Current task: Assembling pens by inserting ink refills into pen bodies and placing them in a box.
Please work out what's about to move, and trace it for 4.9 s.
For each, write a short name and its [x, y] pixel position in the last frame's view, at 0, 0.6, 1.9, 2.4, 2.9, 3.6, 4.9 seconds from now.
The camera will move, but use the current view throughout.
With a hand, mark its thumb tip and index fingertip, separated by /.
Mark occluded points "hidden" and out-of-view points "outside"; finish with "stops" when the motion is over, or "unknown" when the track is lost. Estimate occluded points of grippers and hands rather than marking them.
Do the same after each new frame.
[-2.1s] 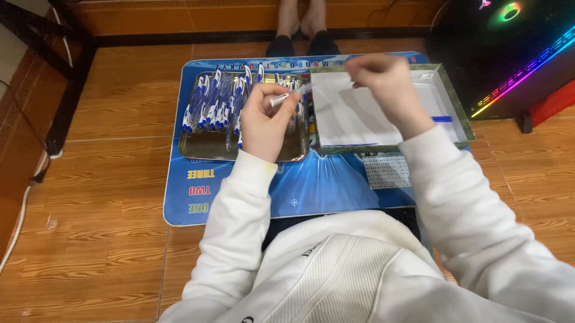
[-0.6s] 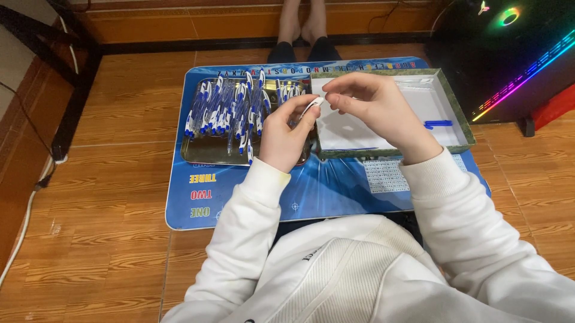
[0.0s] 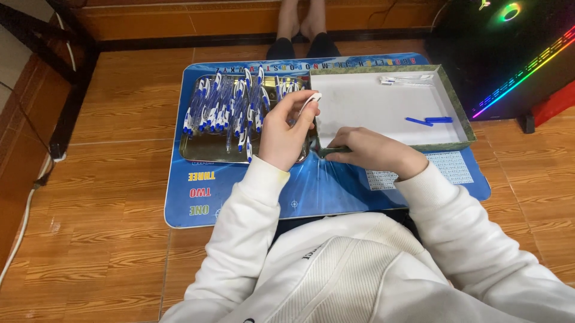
clear pen body with white clip: [308, 103] [302, 103] [306, 122] [312, 128] [329, 141] [332, 140] [303, 121]
left hand: [315, 104]/[318, 93] [310, 105]/[310, 87] [323, 120]/[327, 113] [330, 125]/[332, 120] [348, 139]/[351, 135] [352, 136]/[356, 133] [316, 112]/[322, 108]
right hand: [330, 157]/[333, 150] [332, 148]/[328, 143] [337, 122]/[331, 116] [379, 64]/[345, 99] [398, 60]/[389, 63] [405, 58]/[398, 66] [424, 139]/[433, 124]

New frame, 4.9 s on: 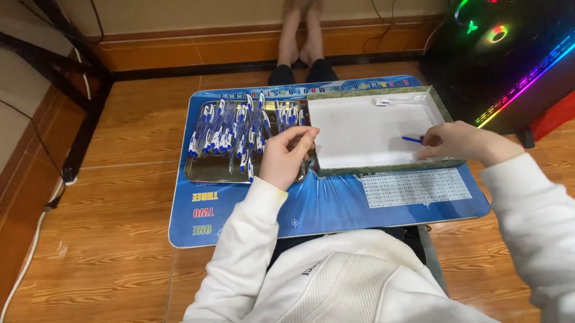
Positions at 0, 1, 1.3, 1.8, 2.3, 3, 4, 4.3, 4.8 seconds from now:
clear pen body with white clip: [301, 144] [300, 146] [300, 146] [299, 146] [300, 146] [323, 148] [324, 152] [331, 153] [326, 151]
blue pen plunger: [412, 139] [412, 139] [405, 143] [406, 145] [404, 149] [354, 140] [357, 143] [356, 140] [346, 135]
left hand: [313, 135]/[318, 132] [318, 140]/[322, 137] [318, 141]/[321, 139] [318, 141]/[321, 139] [318, 141]/[322, 140] [339, 141]/[342, 135] [339, 151]/[339, 143] [343, 153]/[345, 148] [337, 149]/[339, 141]
right hand: [418, 159]/[426, 144] [427, 146]/[423, 137] [428, 148]/[423, 140] [425, 150]/[425, 142] [413, 153]/[412, 150] [361, 144]/[357, 133] [352, 150]/[347, 146] [352, 147]/[343, 135] [354, 131]/[357, 116]

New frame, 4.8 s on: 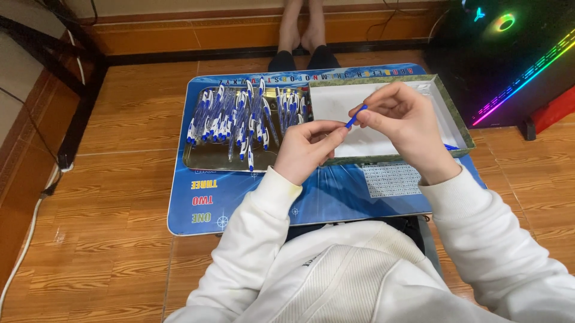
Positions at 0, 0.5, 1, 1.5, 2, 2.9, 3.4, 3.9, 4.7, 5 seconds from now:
clear pen body with white clip: [331, 136] [327, 127] [258, 120] [236, 80] hidden hidden hidden hidden hidden hidden
blue pen plunger: [357, 117] [302, 114] [258, 111] [236, 69] hidden hidden hidden hidden hidden hidden
left hand: [342, 134]/[344, 127] [329, 120]/[333, 116] [258, 113]/[264, 105] [239, 80]/[241, 72] [286, 118]/[291, 116] [271, 127]/[276, 122] [278, 130]/[280, 122] [282, 149]/[279, 119] [318, 153]/[312, 136] [324, 162]/[323, 149]
right hand: [361, 115]/[365, 99] [352, 125]/[336, 117] [361, 116]/[348, 120] [360, 122]/[348, 126] [362, 121]/[349, 125] [363, 121]/[351, 124] [364, 120]/[351, 124] [364, 120]/[351, 124] [362, 120]/[351, 123] [390, 108]/[387, 94]

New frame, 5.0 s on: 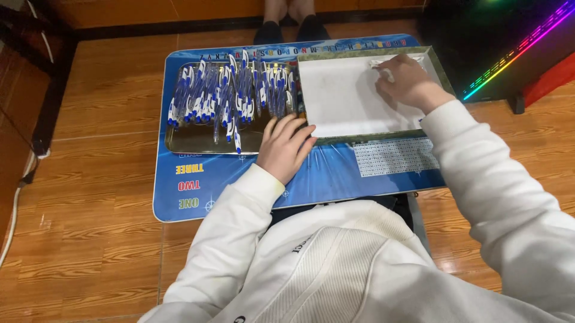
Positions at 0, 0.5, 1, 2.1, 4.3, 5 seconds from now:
left hand: [313, 140]/[312, 127] [310, 136]/[311, 122] [311, 141]/[313, 122] [310, 145]/[313, 123] [235, 102]/[232, 100] [225, 107]/[223, 96]
right hand: [382, 82]/[379, 67] [380, 83]/[382, 68] [327, 142]/[322, 138] [335, 124]/[330, 121] unknown

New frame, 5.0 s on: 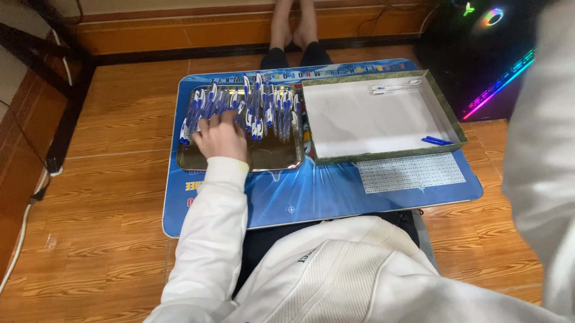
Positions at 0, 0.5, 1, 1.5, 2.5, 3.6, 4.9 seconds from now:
thin blue ink refill: hidden [358, 99] [330, 99] [320, 107] [352, 81] [328, 103] [337, 100]
clear pen body with white clip: hidden [266, 72] [307, 87] [306, 95] [277, 116] [297, 114] [314, 119]
blue pen plunger: hidden [260, 34] [316, 61] [310, 70] [256, 89] [274, 84] [321, 98]
thin blue ink refill: hidden [267, 77] hidden hidden [287, 131] [303, 122] hidden
left hand: [234, 128]/[233, 118] [270, 93]/[262, 64] [306, 97]/[308, 85] [310, 99]/[309, 95] [280, 94]/[288, 99] [290, 94]/[287, 92] [326, 126]/[311, 129]
right hand: outside [352, 83]/[357, 101] [333, 100]/[320, 88] [323, 109]/[312, 101] [374, 75]/[336, 76] [332, 100]/[315, 98] [335, 99]/[323, 98]

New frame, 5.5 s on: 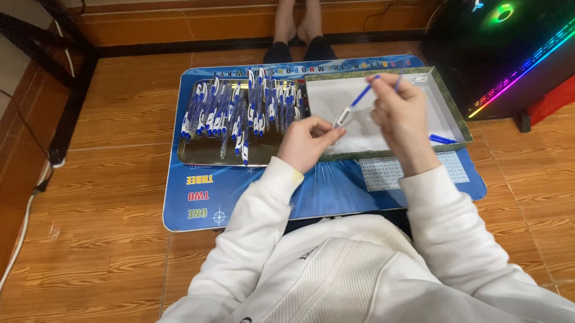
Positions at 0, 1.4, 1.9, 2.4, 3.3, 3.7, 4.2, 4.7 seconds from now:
thin blue ink refill: [397, 85] [438, 137] [447, 132] [407, 116] [454, 49] [411, 94] [413, 95] [418, 94]
clear pen body with white clip: [337, 125] [331, 139] [325, 137] [349, 121] [427, 51] [401, 103] stops
blue pen plunger: [362, 94] [449, 141] [434, 140] [436, 140] stops
thin blue ink refill: hidden [325, 161] [331, 152] [353, 122] [339, 109] [332, 102] [328, 100] [326, 101]
left hand: [342, 132]/[334, 135] [333, 133]/[342, 135] [326, 129]/[321, 108] [313, 116]/[316, 116] [329, 129]/[339, 124] [324, 123]/[332, 116] [319, 122]/[329, 116] [318, 123]/[327, 117]
right hand: [374, 81]/[369, 78] [429, 144]/[431, 142] [438, 135]/[441, 135] [388, 128]/[368, 106] [420, 56]/[421, 48] [404, 105]/[410, 98] [412, 107]/[413, 97] [417, 104]/[418, 100]

